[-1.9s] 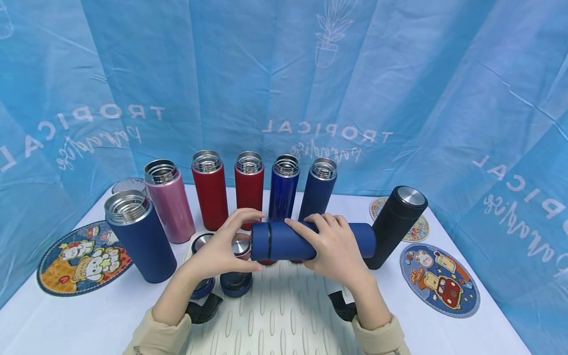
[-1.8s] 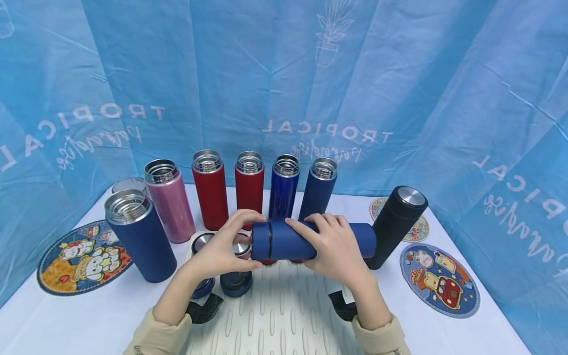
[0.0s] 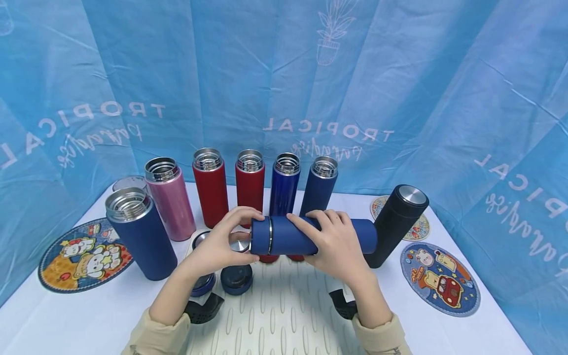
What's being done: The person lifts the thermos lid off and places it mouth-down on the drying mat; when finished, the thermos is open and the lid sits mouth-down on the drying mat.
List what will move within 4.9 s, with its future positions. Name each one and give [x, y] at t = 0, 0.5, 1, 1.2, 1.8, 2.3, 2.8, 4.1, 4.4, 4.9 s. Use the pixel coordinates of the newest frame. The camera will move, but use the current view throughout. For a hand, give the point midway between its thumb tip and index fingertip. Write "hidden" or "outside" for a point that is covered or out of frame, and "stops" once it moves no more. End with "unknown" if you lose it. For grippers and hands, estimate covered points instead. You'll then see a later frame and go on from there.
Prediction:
navy blue thermos body: [323, 236] [321, 236] [318, 235] [318, 234] [321, 234] [320, 225] [332, 207] [356, 200] stops
navy blue thermos lid: [260, 236] [257, 236] [254, 236] [254, 236] [254, 233] [248, 229] [249, 231] [259, 238] [269, 253] [278, 274]
left hand: [256, 237] [252, 228] [248, 225] [249, 224] [252, 231] [246, 226] [248, 228] [256, 233] [269, 251] [276, 272]
right hand: [288, 236] [287, 236] [284, 236] [284, 236] [288, 233] [299, 221] [323, 201] [354, 190] stops

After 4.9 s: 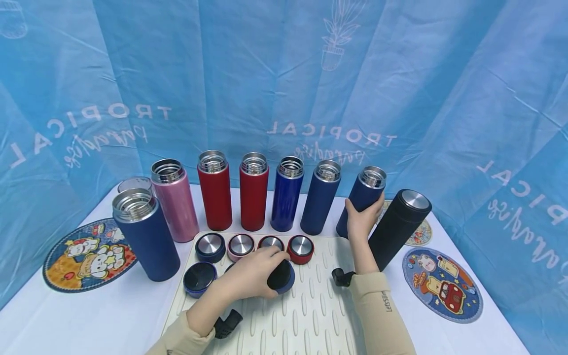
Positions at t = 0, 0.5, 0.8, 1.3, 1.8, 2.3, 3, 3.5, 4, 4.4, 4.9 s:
black thermos body: [392, 238] [392, 238] [392, 238] [392, 238] [392, 238] [392, 238] [390, 238] [373, 230] [340, 225] [325, 232] [324, 242]
black thermos lid with steel top: [413, 204] [413, 204] [413, 204] [413, 204] [413, 204] [413, 204] [412, 204] [380, 196] [323, 204] [284, 220] [266, 236]
left hand: [278, 274] [279, 279] [279, 280] [278, 282] [278, 282] [278, 283] [273, 260] [265, 246] [260, 240] [257, 234] [257, 232]
right hand: [359, 195] [361, 192] [363, 189] [411, 189] [430, 193] [407, 206] [381, 219] [362, 213] [324, 218] [300, 228] [284, 238]

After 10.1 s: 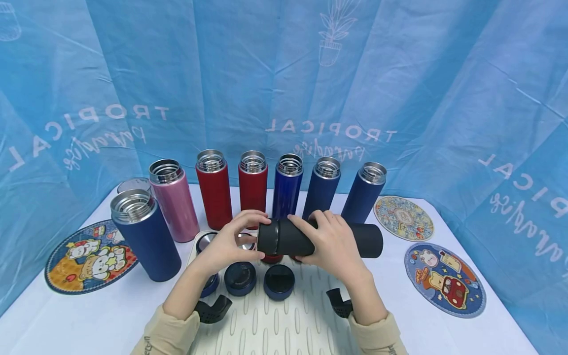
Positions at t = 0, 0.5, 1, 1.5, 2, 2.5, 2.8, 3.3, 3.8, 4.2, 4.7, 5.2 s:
black thermos body: [329, 239] [328, 239] [331, 239] [329, 238] [330, 239] [329, 239] [328, 238] [342, 220] [391, 227] stops
black thermos lid with steel top: [267, 237] [265, 237] [267, 237] [266, 236] [268, 236] [266, 236] [262, 236] [258, 229] [260, 232] [261, 233] [279, 244] [322, 272]
left hand: [262, 236] [261, 226] [262, 235] [262, 227] [263, 234] [262, 231] [258, 222] [252, 219] [256, 220] [256, 221] [277, 235] [321, 272]
right hand: [286, 236] [285, 237] [287, 236] [287, 237] [287, 236] [286, 237] [287, 235] [326, 217] [385, 210] [388, 213] [394, 213] [395, 212]

